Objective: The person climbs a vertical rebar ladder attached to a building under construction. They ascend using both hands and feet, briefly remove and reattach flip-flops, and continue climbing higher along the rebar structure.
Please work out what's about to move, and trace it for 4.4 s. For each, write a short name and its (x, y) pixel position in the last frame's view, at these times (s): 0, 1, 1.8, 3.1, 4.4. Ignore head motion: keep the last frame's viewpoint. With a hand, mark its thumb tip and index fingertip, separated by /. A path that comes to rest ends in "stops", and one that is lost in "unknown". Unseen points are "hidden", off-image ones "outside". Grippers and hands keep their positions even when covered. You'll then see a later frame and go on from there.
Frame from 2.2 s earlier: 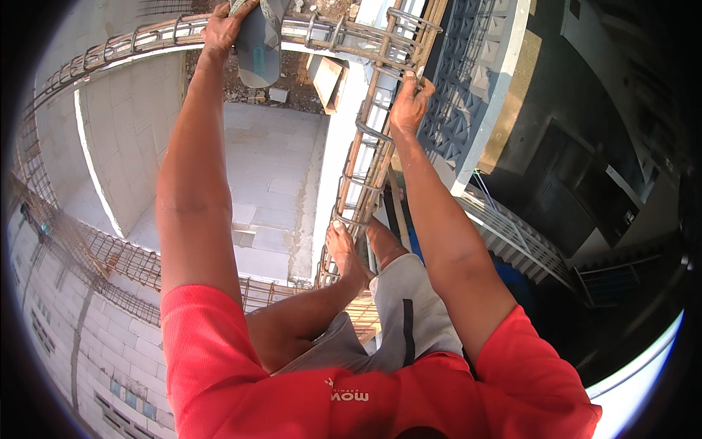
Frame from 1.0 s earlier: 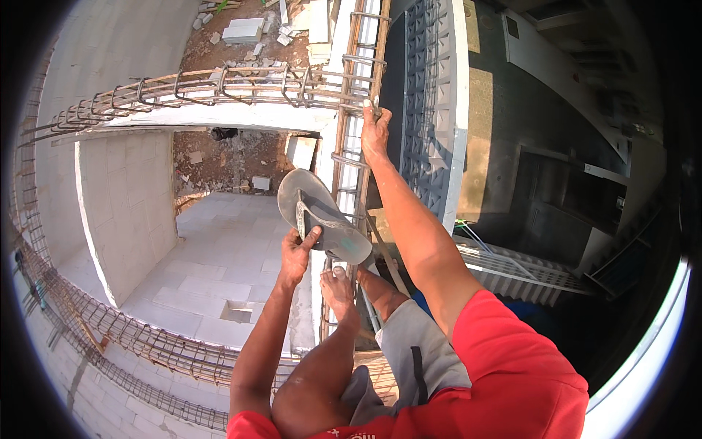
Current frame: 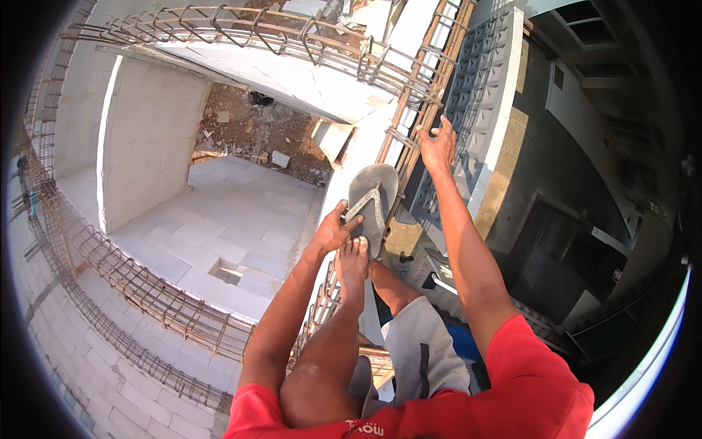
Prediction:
grey flip-flop: (369, 206) (376, 207) (372, 206) (359, 225) (361, 223)
right hand: (422, 128)/(445, 118) (385, 168)/(399, 155) (381, 171)/(392, 156) (366, 204)/(364, 191) (370, 211)/(373, 210)

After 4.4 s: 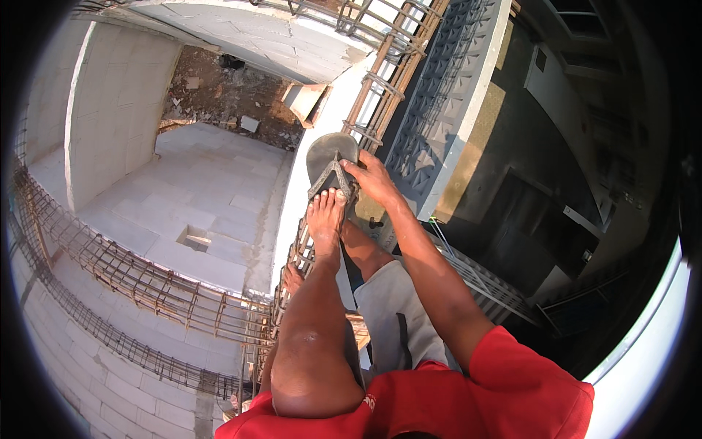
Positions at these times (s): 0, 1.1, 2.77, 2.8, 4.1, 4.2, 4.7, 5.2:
left hand: (335, 210)/(336, 191) (342, 193)/(342, 176) (355, 154)/(335, 140) (354, 152)/(334, 139) (303, 9)/outside (306, 11)/outside outside (313, 4)/outside
right hand: (342, 160)/(345, 161) (378, 129)/(396, 111) (374, 136)/(386, 122) (374, 135)/(385, 121) (400, 62)/(398, 71) stops

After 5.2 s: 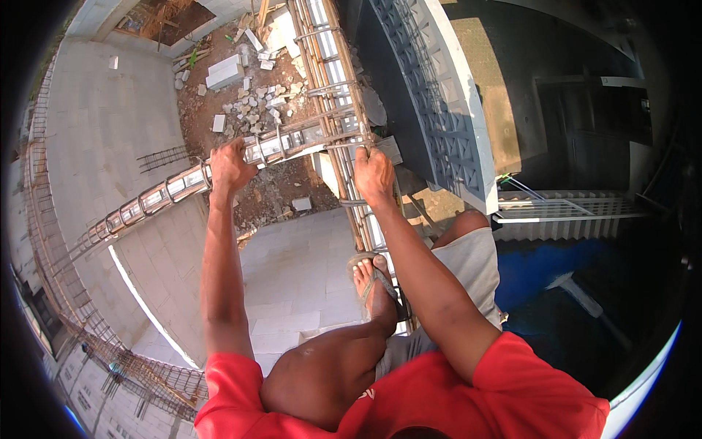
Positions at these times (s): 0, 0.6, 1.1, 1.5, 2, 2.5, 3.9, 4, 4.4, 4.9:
right hand: (362, 146)/(366, 158) (366, 150)/(367, 162) (371, 142)/(376, 153) (373, 146)/(375, 155) (369, 152)/(374, 155) (359, 115)/(370, 111) (362, 116)/(366, 110) (363, 115)/(367, 110) (361, 130)/(374, 133) (364, 133)/(377, 137)

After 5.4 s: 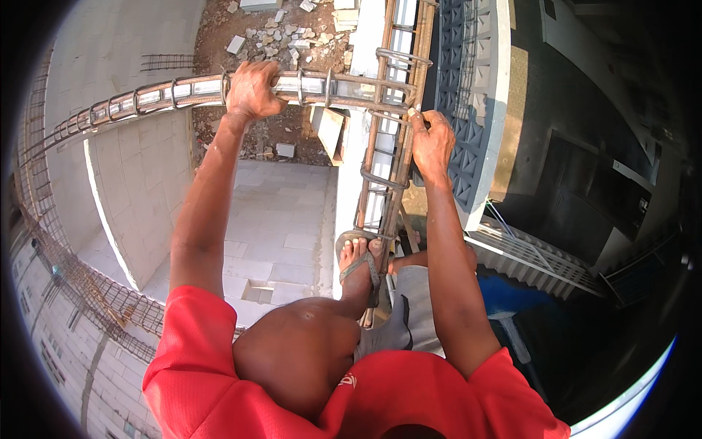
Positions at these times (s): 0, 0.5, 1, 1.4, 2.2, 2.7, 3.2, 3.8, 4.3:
left hand: (278, 95)/(268, 82) (277, 90)/(275, 68) (290, 94)/(289, 73) (291, 95)/(287, 75) (284, 94)/(278, 78) (294, 97)/(281, 76) (286, 94)/(278, 64) (287, 94)/(281, 67) (287, 94)/(275, 76)
right hand: (411, 114)/(420, 122) (415, 86)/(425, 97) (425, 70)/(432, 86) (426, 68)/(428, 80) (417, 68)/(428, 90) (427, 69)/(421, 71) (430, 76)/(422, 75) (430, 116)/(424, 102) (403, 120)/(415, 107)

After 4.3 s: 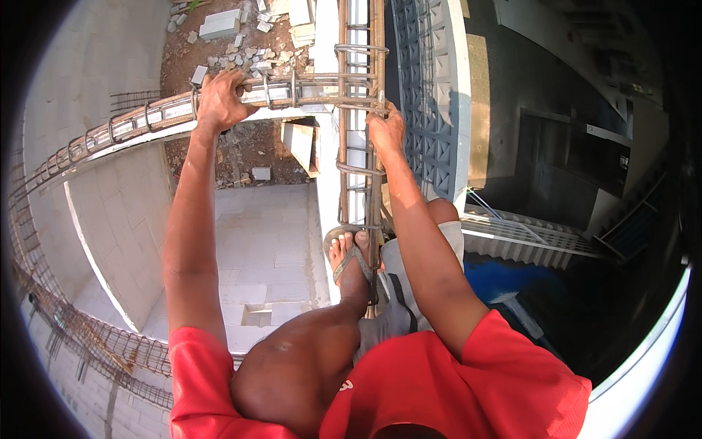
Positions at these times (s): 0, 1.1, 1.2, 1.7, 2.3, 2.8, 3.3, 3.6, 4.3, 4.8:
left hand: (254, 105)/(241, 89) (253, 108)/(241, 93) (253, 108)/(242, 94) (247, 110)/(246, 93) (250, 105)/(243, 87) (249, 106)/(241, 76) (319, 190)/(300, 188) (340, 225)/(312, 212) (380, 181)/(339, 179) (380, 181)/(339, 179)
right hand: (368, 114)/(378, 101) (367, 130)/(375, 115) (369, 129)/(375, 115) (380, 127)/(382, 112) (376, 128)/(384, 114) (369, 138)/(371, 131) (364, 143)/(373, 130) (367, 139)/(381, 124) (361, 139)/(375, 122) (360, 137)/(372, 124)

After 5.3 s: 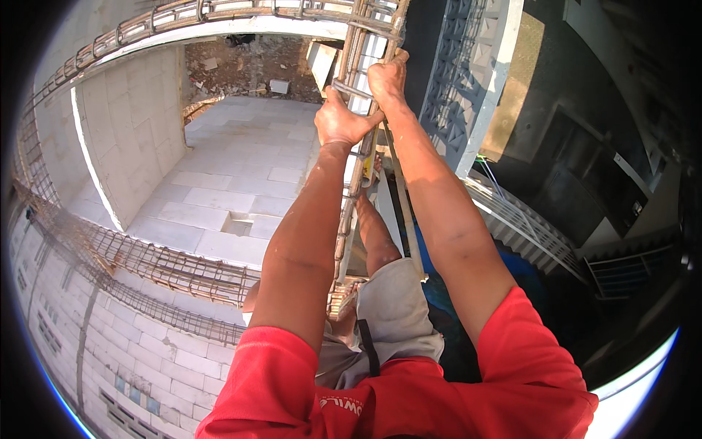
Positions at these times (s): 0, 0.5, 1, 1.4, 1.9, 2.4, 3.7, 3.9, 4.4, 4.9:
left hand: (383, 113)/(338, 96) (382, 112)/(343, 97) (384, 113)/(347, 97) (386, 114)/(348, 100) (386, 113)/(346, 100) (388, 114)/(351, 101) (382, 98)/(335, 91) (379, 93)/(338, 96) (373, 100)/(337, 91) (373, 99)/(338, 94)
right hand: (379, 65)/(394, 53) (382, 66)/(397, 54) (384, 66)/(401, 53) (389, 67)/(402, 56) (385, 63)/(400, 52) (393, 61)/(403, 52) (368, 49)/(379, 39) (368, 56)/(386, 40) outside (347, 4)/outside

